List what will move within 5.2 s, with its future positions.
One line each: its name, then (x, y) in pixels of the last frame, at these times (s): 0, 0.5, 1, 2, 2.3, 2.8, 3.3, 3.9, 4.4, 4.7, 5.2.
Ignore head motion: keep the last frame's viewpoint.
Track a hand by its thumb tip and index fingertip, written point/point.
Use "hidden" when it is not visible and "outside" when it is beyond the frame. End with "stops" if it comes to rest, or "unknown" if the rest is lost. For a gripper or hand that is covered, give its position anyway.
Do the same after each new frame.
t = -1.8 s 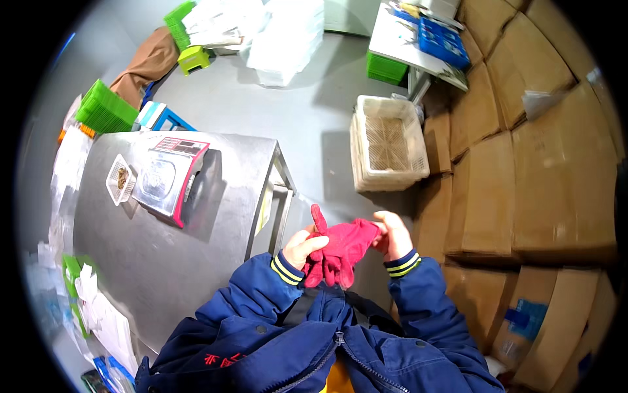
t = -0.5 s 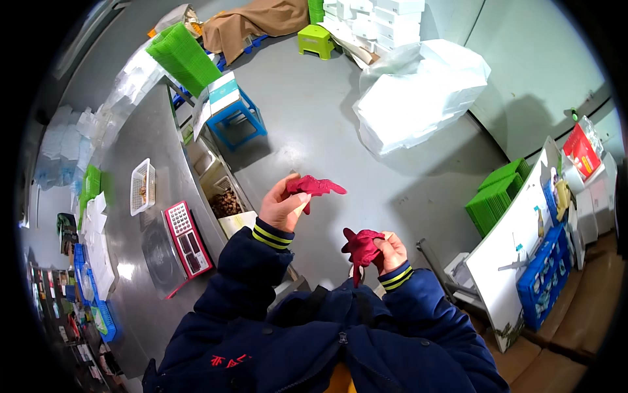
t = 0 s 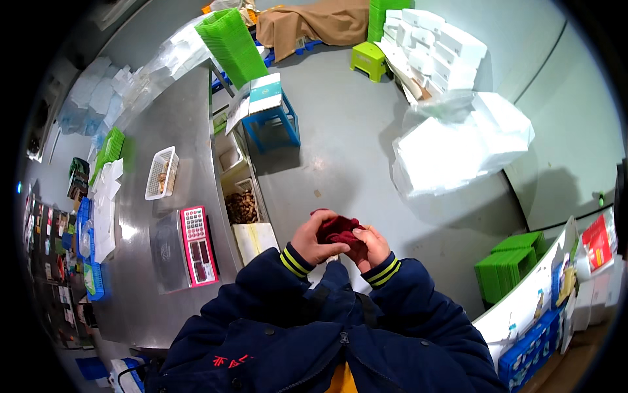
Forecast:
left hand: (341, 241)/(337, 217) (324, 175)/(331, 159) (332, 107)/(336, 109) (328, 34)/(326, 36) (323, 19)/(321, 22) (296, 18)/(294, 20) (277, 49)/(277, 52) (272, 85)/(272, 87) (296, 128)/(296, 135) (296, 192)/(300, 198) outside
right hand: (357, 230)/(351, 226) (331, 168)/(326, 161) (336, 106)/(336, 105) (323, 24)/(315, 27) (315, 26)/(312, 27) (282, 22)/(271, 25) (272, 54)/(268, 64) (275, 122)/(263, 140) (333, 153)/(343, 167) (325, 233)/(327, 259) (289, 373)/(290, 367)

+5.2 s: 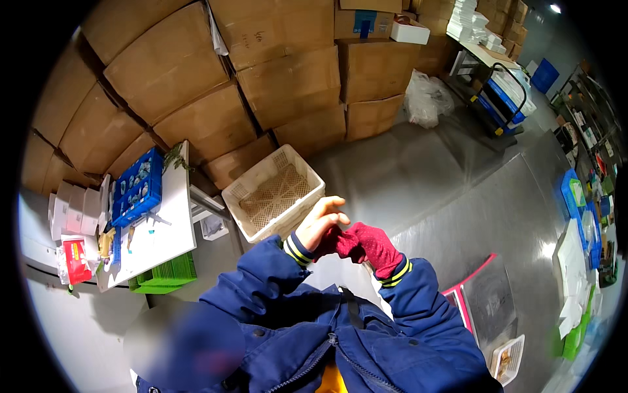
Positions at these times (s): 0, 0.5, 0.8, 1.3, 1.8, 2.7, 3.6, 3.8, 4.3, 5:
left hand: (334, 217)/(343, 202) (356, 120)/(356, 124) (405, 125)/(404, 128) (448, 115)/(459, 117) (480, 114)/(475, 114) (542, 111)/(540, 120) (573, 150)/(572, 158) (574, 155)/(572, 162) (581, 149)/(581, 155) (581, 154)/(582, 156)
right hand: (340, 243)/(342, 247) (389, 127)/(387, 130) (402, 130)/(405, 127) (455, 119)/(457, 116) (489, 101)/(487, 103) (530, 106)/(531, 105) (569, 141)/(569, 140) (569, 141)/(569, 141) (568, 145)/(569, 148) (574, 139)/(574, 141)

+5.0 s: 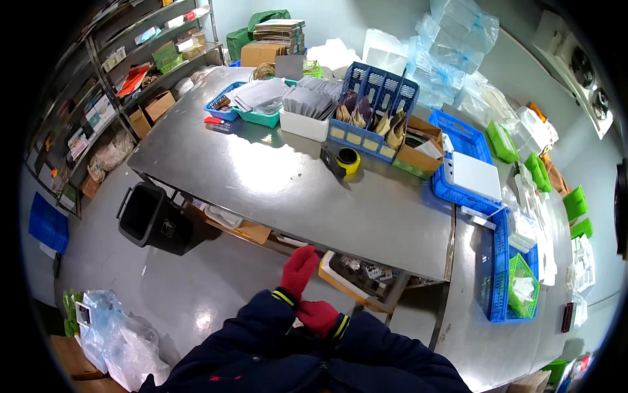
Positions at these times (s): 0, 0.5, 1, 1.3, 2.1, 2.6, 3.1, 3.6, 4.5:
left hand: (314, 261)/(311, 250) (336, 211)/(338, 200) (346, 165)/(343, 161) (360, 124)/(361, 117) (345, 119)/(352, 119) (344, 118)/(353, 116) (346, 118)/(354, 116) (344, 138)/(353, 135) (173, 253)/(174, 251)
right hand: (300, 322)/(295, 312) (351, 170)/(329, 156) (372, 194)/(374, 191) (370, 200)/(370, 199) (369, 203)/(371, 200) (371, 204)/(372, 200) (371, 205)/(373, 201) (370, 207)/(371, 208) (300, 188)/(301, 186)

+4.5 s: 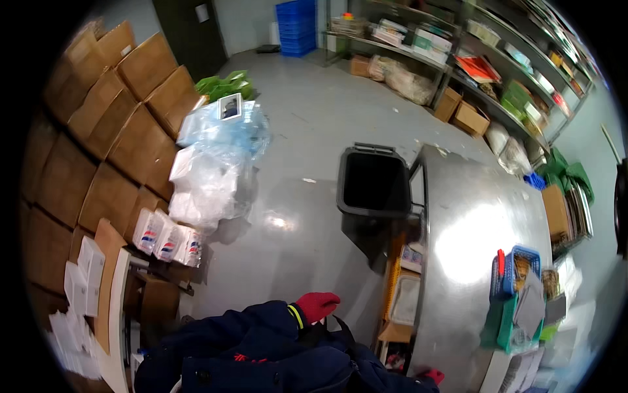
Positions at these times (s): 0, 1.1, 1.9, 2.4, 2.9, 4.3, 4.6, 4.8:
olive quilted curtain panel: (177, 34) (177, 34) (177, 34) (177, 34) (177, 34) (175, 30) (159, 44) (165, 46)
olive quilted curtain panel with window: (204, 31) (204, 31) (204, 31) (204, 31) (204, 31) (204, 17) (213, 14) (219, 16)
left hand: (334, 306)/(338, 301) (246, 148)/(246, 150) (249, 88)/(249, 90) (260, 54)/(261, 56) (245, 57)/(244, 58) (194, 32)/(193, 30) (179, 41)/(177, 39) (179, 40)/(177, 38)
right hand: (433, 367)/(435, 366) (338, 155)/(341, 157) (314, 88)/(316, 91) (313, 76)/(316, 77) (275, 42)/(275, 43) (195, 31)/(195, 31) (200, 25)/(199, 25) (207, 19)/(206, 19)

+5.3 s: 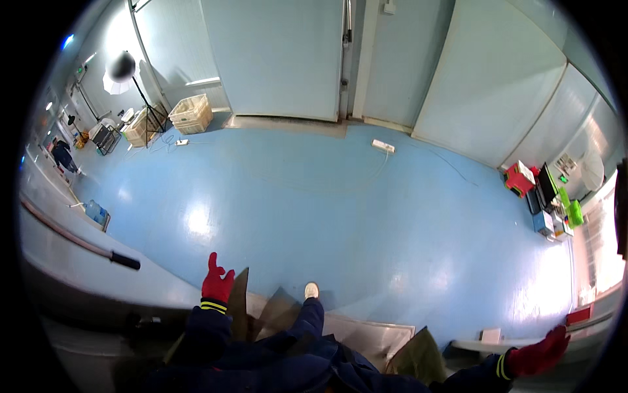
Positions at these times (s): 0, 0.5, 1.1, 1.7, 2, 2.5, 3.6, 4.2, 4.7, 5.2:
gray cold room door with metal handle: (277, 54) (277, 54) (277, 54) (277, 54) (288, 12) (276, 28) (219, 53) (191, 61) (189, 56) (178, 48)
left hand: (232, 275)/(212, 255) (300, 158)/(289, 141) (323, 105)/(312, 94) (347, 50)/(337, 42) (353, 46)/(344, 40) (316, 48)/(314, 48) (220, 42)/(213, 43) (223, 59)/(220, 65) (216, 37)/(214, 39) (256, 14)/(258, 12)
right hand: (549, 333)/(561, 326) (458, 153)/(459, 142) (398, 62)/(399, 54) (392, 30)/(397, 22) (389, 26)/(393, 18) (321, 34)/(320, 33) (300, 59)/(298, 61) (290, 42)/(289, 45) (274, 40)/(273, 42) (267, 40)/(266, 42)

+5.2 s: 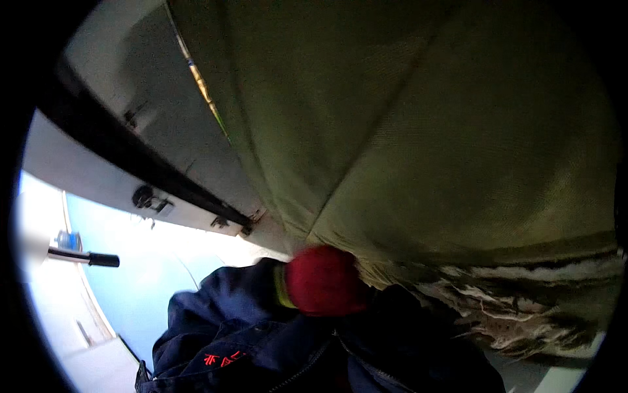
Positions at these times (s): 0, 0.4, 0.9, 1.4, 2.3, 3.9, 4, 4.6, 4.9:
dark olive curtain panel: (304, 118) (251, 63) (153, 127) hidden hidden hidden hidden hidden hidden
torn olive curtain panel with window: (481, 246) (504, 291) (507, 309) (452, 329) hidden hidden hidden hidden hidden
left hand: (350, 302)/(364, 290) (354, 92)/(349, 94) (303, 71)/(307, 54) (282, 108)/(271, 103) (367, 74)/(363, 75) (393, 40)/(392, 39) (397, 25)/(395, 25) (385, 24)/(383, 26) (378, 13)/(375, 15)
right hand: (338, 302)/(335, 297) (423, 214)/(419, 206) (488, 198)/(494, 195) (446, 222)/(447, 226) (458, 159)/(457, 160) (434, 58)/(434, 60) (428, 51)/(428, 53) (415, 24)/(413, 24) (410, 23)/(409, 23)

